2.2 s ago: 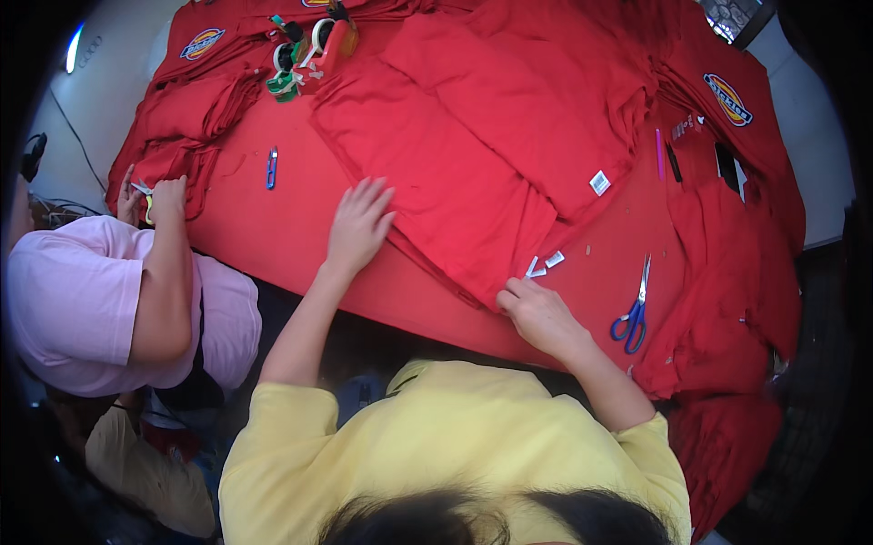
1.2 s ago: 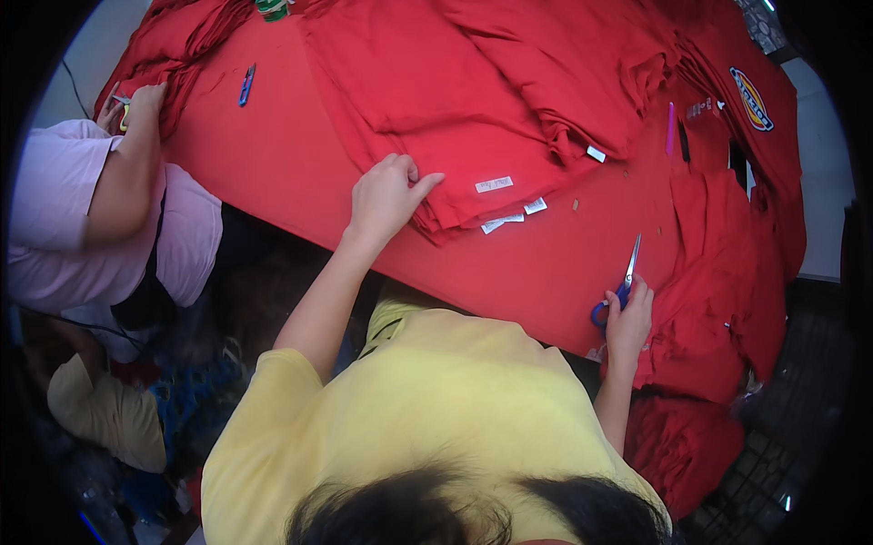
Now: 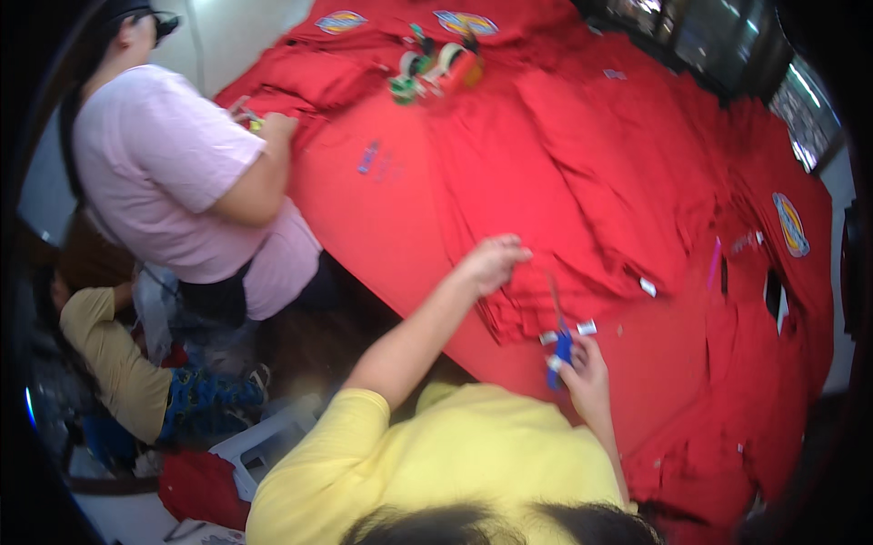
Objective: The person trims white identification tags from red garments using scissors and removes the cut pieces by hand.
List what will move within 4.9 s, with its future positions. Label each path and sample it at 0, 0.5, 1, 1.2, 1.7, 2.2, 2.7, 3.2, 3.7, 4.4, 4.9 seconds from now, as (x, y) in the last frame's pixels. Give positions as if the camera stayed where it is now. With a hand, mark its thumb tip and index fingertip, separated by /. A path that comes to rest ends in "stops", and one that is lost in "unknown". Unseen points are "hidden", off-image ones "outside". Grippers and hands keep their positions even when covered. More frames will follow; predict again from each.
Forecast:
blue-handled scissors: (562, 338) (559, 334) (563, 336) (564, 336) (565, 345) (558, 365) (554, 362) (564, 344) (540, 285) (519, 219) (490, 203)
red garment with white tag: (511, 204) (520, 203) (529, 205) (529, 207) (539, 216) (537, 233) (533, 238) (525, 244) (508, 217) (506, 215) (509, 192)
left hand: (525, 255)/(523, 242) (527, 258)/(534, 256) (544, 282)/(552, 263) (544, 282)/(551, 265) (540, 309)/(548, 282) (532, 332)/(536, 305) (522, 320)/(527, 295) (521, 322)/(524, 303) (516, 284)/(519, 279) (469, 190)/(476, 189) (475, 185)/(478, 171)
right hand: (556, 363)/(568, 335) (548, 367)/(569, 335) (554, 367)/(567, 335) (558, 369)/(563, 339) (557, 379)/(563, 346) (550, 396)/(563, 360) (550, 395)/(558, 361) (560, 375)/(566, 340) (540, 325)/(553, 282) (521, 258)/(535, 234) (496, 239)/(513, 212)

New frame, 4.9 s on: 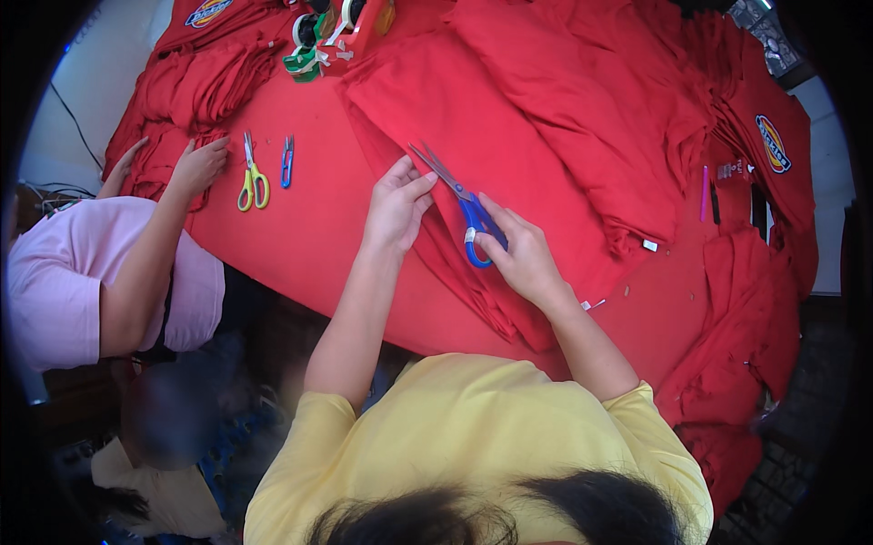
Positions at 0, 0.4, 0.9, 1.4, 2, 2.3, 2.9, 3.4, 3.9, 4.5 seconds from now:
blue-handled scissors: (467, 204) (468, 204) (471, 205) (465, 184) (461, 168) (458, 164) stops
red garment with white tag: (477, 170) (477, 171) (481, 172) (481, 168) (486, 159) (492, 156) (493, 155) stops
left hand: (433, 173)/(431, 150) (433, 172)/(429, 149) (423, 163)/(420, 143) (423, 160)/(421, 133) (406, 125)/(402, 104) (417, 129)/(412, 103) (416, 128)/(413, 103) (418, 134)/(415, 108) (417, 129)/(415, 104) (418, 121)/(417, 96)
right hand: (478, 236)/(488, 194) (481, 239)/(486, 197) (489, 240)/(487, 208) (479, 218)/(476, 194) (477, 206)/(472, 171) (471, 202)/(471, 159) (468, 207)/(471, 160) (476, 205)/(467, 170) (472, 200)/(473, 155) (473, 200)/(475, 153)

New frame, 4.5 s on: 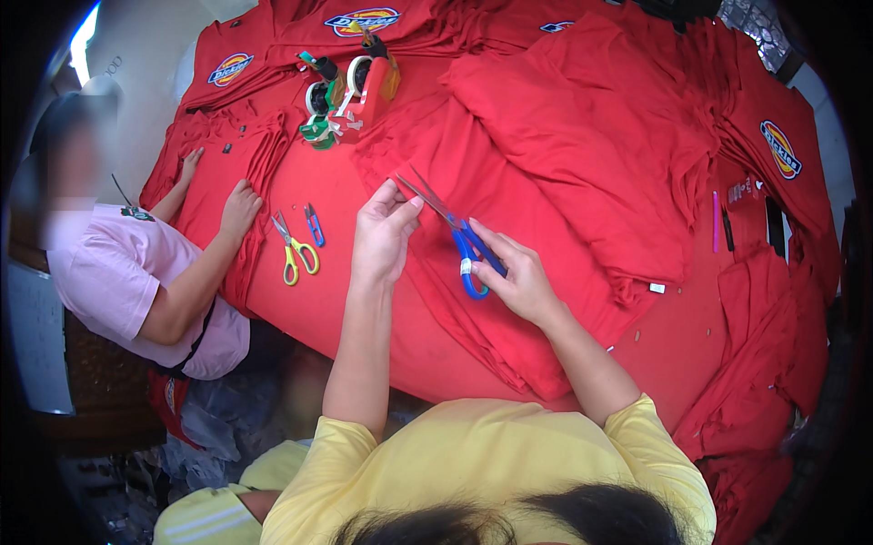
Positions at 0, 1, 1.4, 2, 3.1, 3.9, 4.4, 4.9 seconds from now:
blue-handled scissors: (460, 232) (462, 230) (463, 224) (587, 266) (674, 372) stops
red garment with white tag: (496, 218) (497, 225) (499, 222) (477, 237) (500, 259) (598, 186) (583, 194) (583, 194)
left hand: (420, 195)/(417, 171) (423, 208)/(416, 178) (429, 213)/(414, 173) (356, 167)/(339, 143) (360, 198)/(351, 187) (520, 61)/(498, 48) (569, 223)/(583, 195) (521, 400)/(520, 393)
right hand: (476, 265)/(476, 219) (480, 261)/(474, 226) (482, 253)/(472, 221) (595, 297)/(596, 259) (554, 397)/(560, 390) (700, 270)/(701, 267) (623, 469)/(623, 474) (665, 388)/(684, 376)

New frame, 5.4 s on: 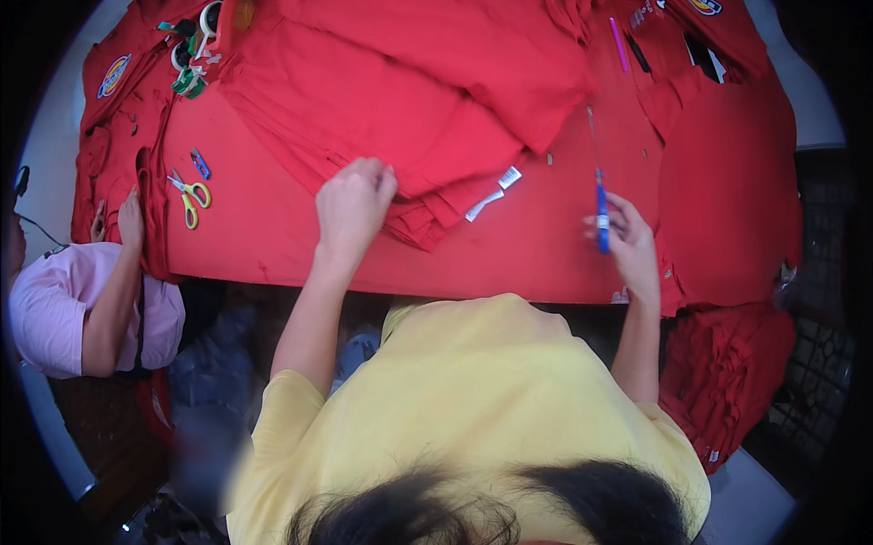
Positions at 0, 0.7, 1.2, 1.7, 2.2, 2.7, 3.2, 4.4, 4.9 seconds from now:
blue-handled scissors: (600, 193) (492, 213) (568, 171) (515, 206) (520, 211) (517, 207) (516, 205) (513, 207) (507, 204)
red garment with white tag: (375, 123) (387, 131) (386, 130) (389, 107) (399, 92) (404, 89) (403, 91) (408, 99) (402, 98)
left hand: (391, 168)/(372, 181) (481, 210)/(480, 217) (454, 218)/(449, 228) (427, 141)/(430, 133) (462, 150)/(464, 132) (461, 152)/(463, 132) (471, 154)/(468, 133) (468, 174)/(462, 150) (462, 172)/(457, 150)
right hand: (605, 226)/(602, 197) (522, 227)/(503, 194) (567, 198)/(568, 161) (525, 239)/(520, 200) (528, 247)/(534, 198) (523, 244)/(529, 193) (528, 241)/(521, 196) (530, 241)/(522, 196) (524, 237)/(512, 192)

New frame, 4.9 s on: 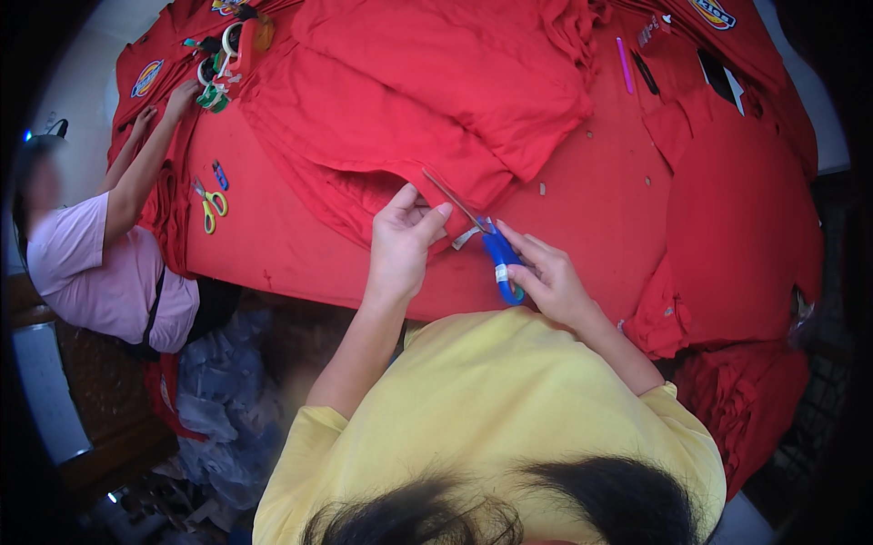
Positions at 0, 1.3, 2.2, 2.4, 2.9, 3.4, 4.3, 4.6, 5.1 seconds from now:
blue-handled scissors: (491, 236) (508, 226) (544, 227) (569, 204) (581, 204) stops
red garment with white tag: (382, 134) (382, 124) (374, 119) (378, 119) (385, 114) (391, 115) (391, 112) (384, 100) (381, 106)
left hand: (446, 203)/(443, 181) (455, 189)/(454, 183) (427, 137)/(434, 139) (412, 139)/(428, 136) (433, 141)/(449, 139) (457, 152)/(462, 148) (453, 144)/(467, 147) (476, 120)/(474, 120) (455, 141)/(453, 134)
right hand: (511, 269)/(501, 224) (528, 255)/(512, 213) (566, 248)/(539, 221) (585, 235)/(556, 202) (591, 233)/(569, 200) (595, 233)/(571, 202) stops

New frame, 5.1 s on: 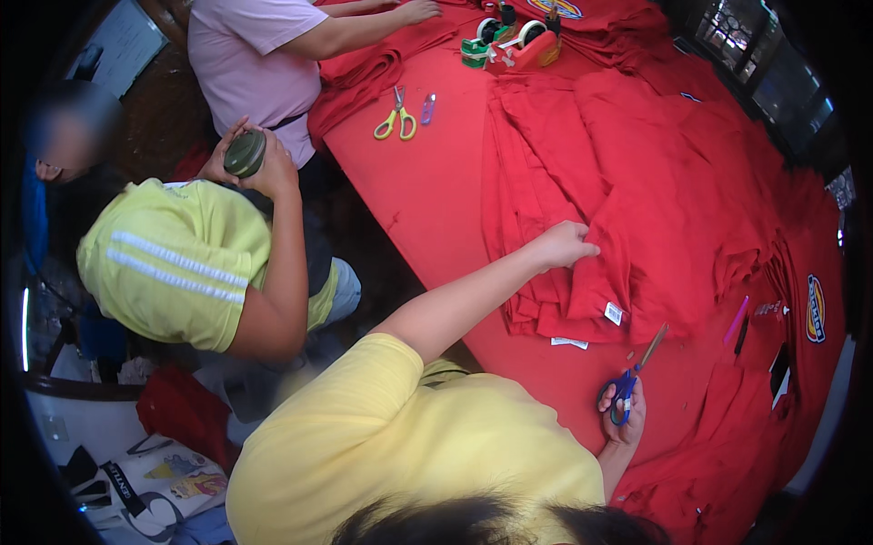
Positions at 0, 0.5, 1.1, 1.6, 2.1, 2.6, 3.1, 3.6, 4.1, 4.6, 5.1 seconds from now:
blue-handled scissors: (632, 377) (631, 376) (608, 382) (605, 371) (609, 373) (605, 368) (606, 373) (609, 374) (611, 370) (612, 372) (615, 361)
left hand: (596, 251)/(596, 246) (599, 274)/(605, 243) (601, 302)/(609, 271) (589, 305)/(596, 267) (585, 303)/(589, 273) (579, 290)/(585, 271) (345, 59)/(330, 48) (219, 14)/(207, 15) (277, 10)/(268, 7) outside outside
right hand: (621, 402)/(626, 370) (620, 399)/(627, 370) (596, 409)/(606, 379) (595, 399)/(601, 371) (599, 396)/(603, 367) (596, 395)/(600, 362) (599, 399)/(601, 365) (602, 397)/(604, 366) (604, 391)/(607, 364) (618, 372)/(605, 384) (614, 358)/(604, 362)

